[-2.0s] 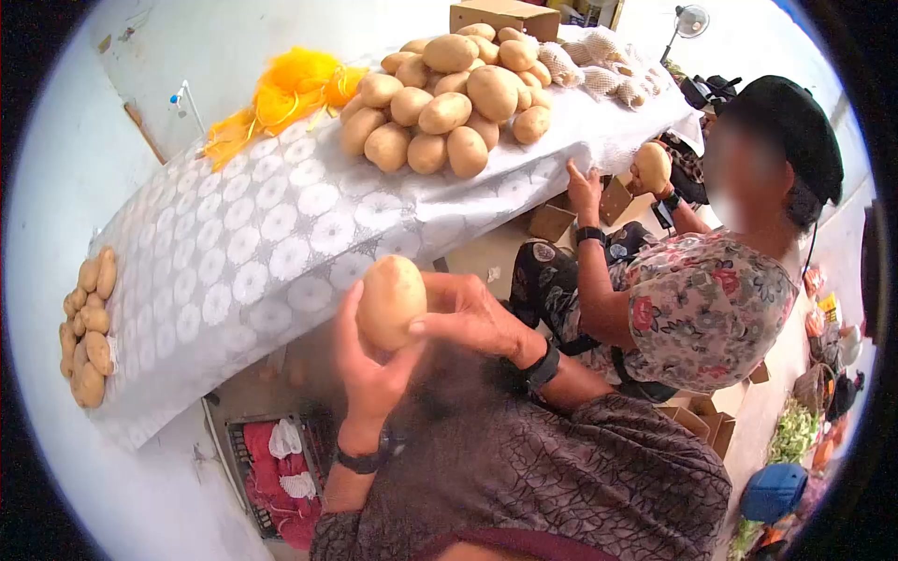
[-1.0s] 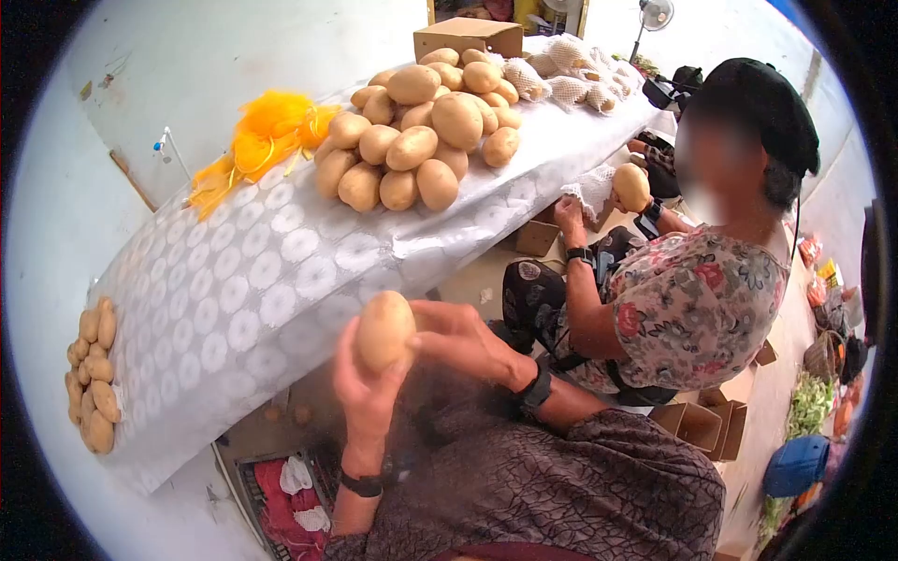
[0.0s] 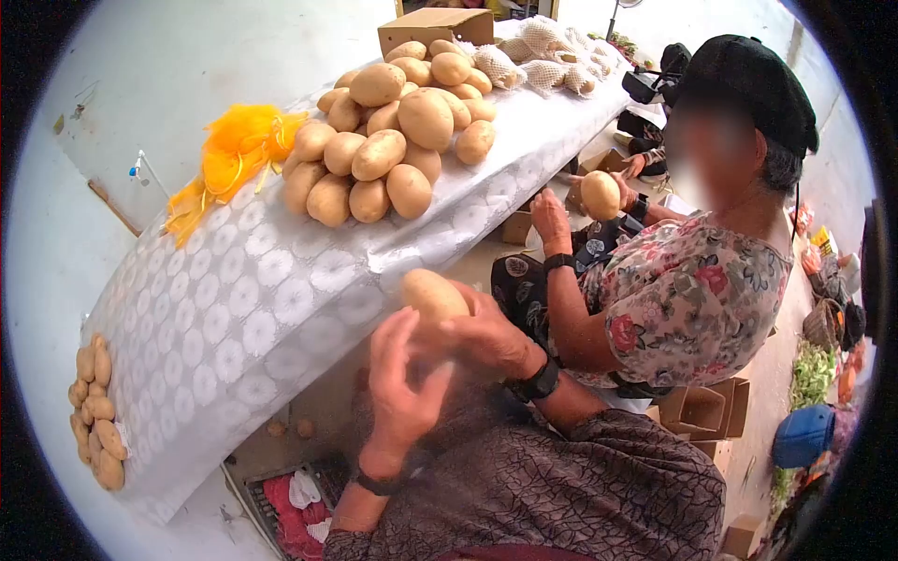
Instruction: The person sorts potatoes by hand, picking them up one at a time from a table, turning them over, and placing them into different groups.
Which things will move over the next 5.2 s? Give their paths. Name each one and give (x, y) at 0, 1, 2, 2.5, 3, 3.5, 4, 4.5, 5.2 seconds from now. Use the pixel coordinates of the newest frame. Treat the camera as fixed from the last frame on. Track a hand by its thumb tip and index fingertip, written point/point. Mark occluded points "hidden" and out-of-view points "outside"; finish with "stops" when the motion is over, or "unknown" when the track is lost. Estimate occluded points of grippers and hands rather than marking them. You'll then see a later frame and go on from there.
small oval potato: (434, 300) (509, 102) (508, 109) stops
long potato: (379, 154) (379, 154) (379, 154) (379, 154) (369, 159) (373, 149) (385, 121) (363, 316) (339, 346)
left hand: (442, 361)/(417, 315) (421, 334)/(419, 308) (416, 334)/(414, 312) (405, 365)/(401, 345) (392, 376)/(387, 357) (371, 341)/(369, 325) (354, 319)/(358, 299) (313, 347)/(371, 314) (370, 382)/(305, 344)
right hand: (444, 323)/(423, 286) (494, 113)/(500, 109) (494, 112)/(521, 108) (454, 140)/(477, 113) (385, 173)/(362, 142) (371, 162)/(371, 135) (393, 107)/(390, 111) (387, 294)/(362, 289) (364, 361)/(342, 312)

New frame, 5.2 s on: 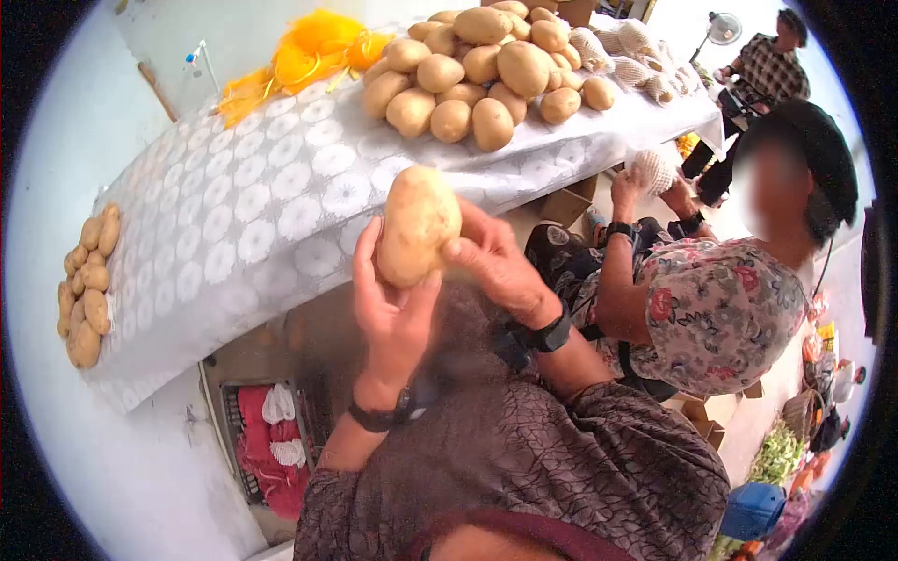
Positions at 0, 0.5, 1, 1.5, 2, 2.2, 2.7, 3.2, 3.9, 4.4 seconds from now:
long potato: (418, 224) (464, 203) (524, 165) (572, 107) (593, 51) (584, 63) stops
large round potato: (522, 67) (522, 67) (522, 67) (522, 67) (522, 67) (522, 67) (522, 67) (524, 64) (533, 52) (535, 91)
left hand: (437, 271)/(376, 218) (470, 247)/(442, 197) (521, 201)/(517, 145) (516, 165)/(520, 118) (501, 159)/(505, 120) (500, 158)/(505, 118) (498, 161)/(498, 119) (491, 197)/(483, 163) (479, 210)/(473, 181) (474, 199)/(458, 169)
right hand: (448, 241)/(426, 196) (480, 228)/(461, 181) (540, 173)/(526, 154) (577, 103)/(577, 98) (587, 55)/(607, 57) (580, 64)/(597, 59) (567, 65)/(589, 58) (508, 84)/(543, 56) (519, 60)/(549, 51) (587, 79)/(529, 65)

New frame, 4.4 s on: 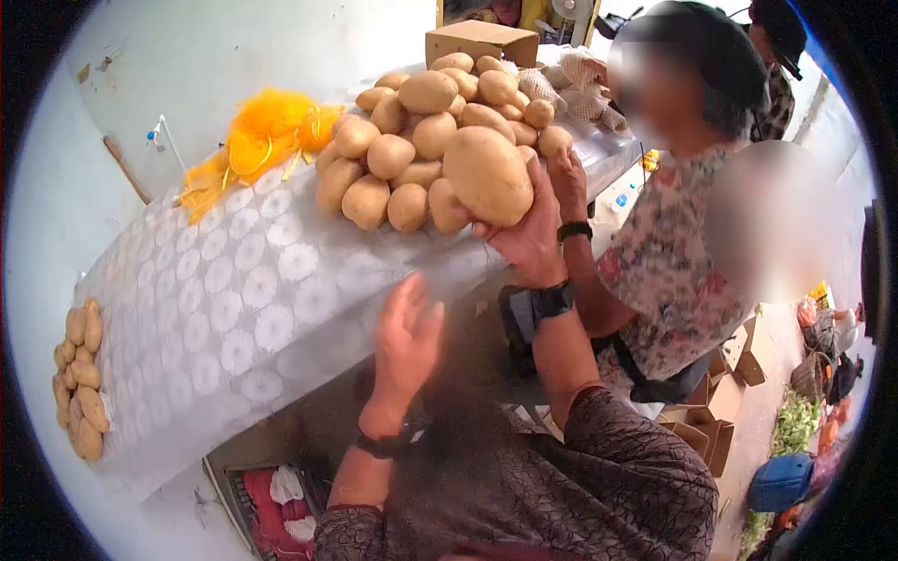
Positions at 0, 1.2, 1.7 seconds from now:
large round potato: (487, 175) (391, 340) (386, 401)
left hand: (438, 307)/(418, 275) (365, 385)/(374, 312) (403, 436)/(343, 350)
right hand: (540, 156)/(477, 151) (419, 396)/(436, 316) (412, 461)/(419, 433)

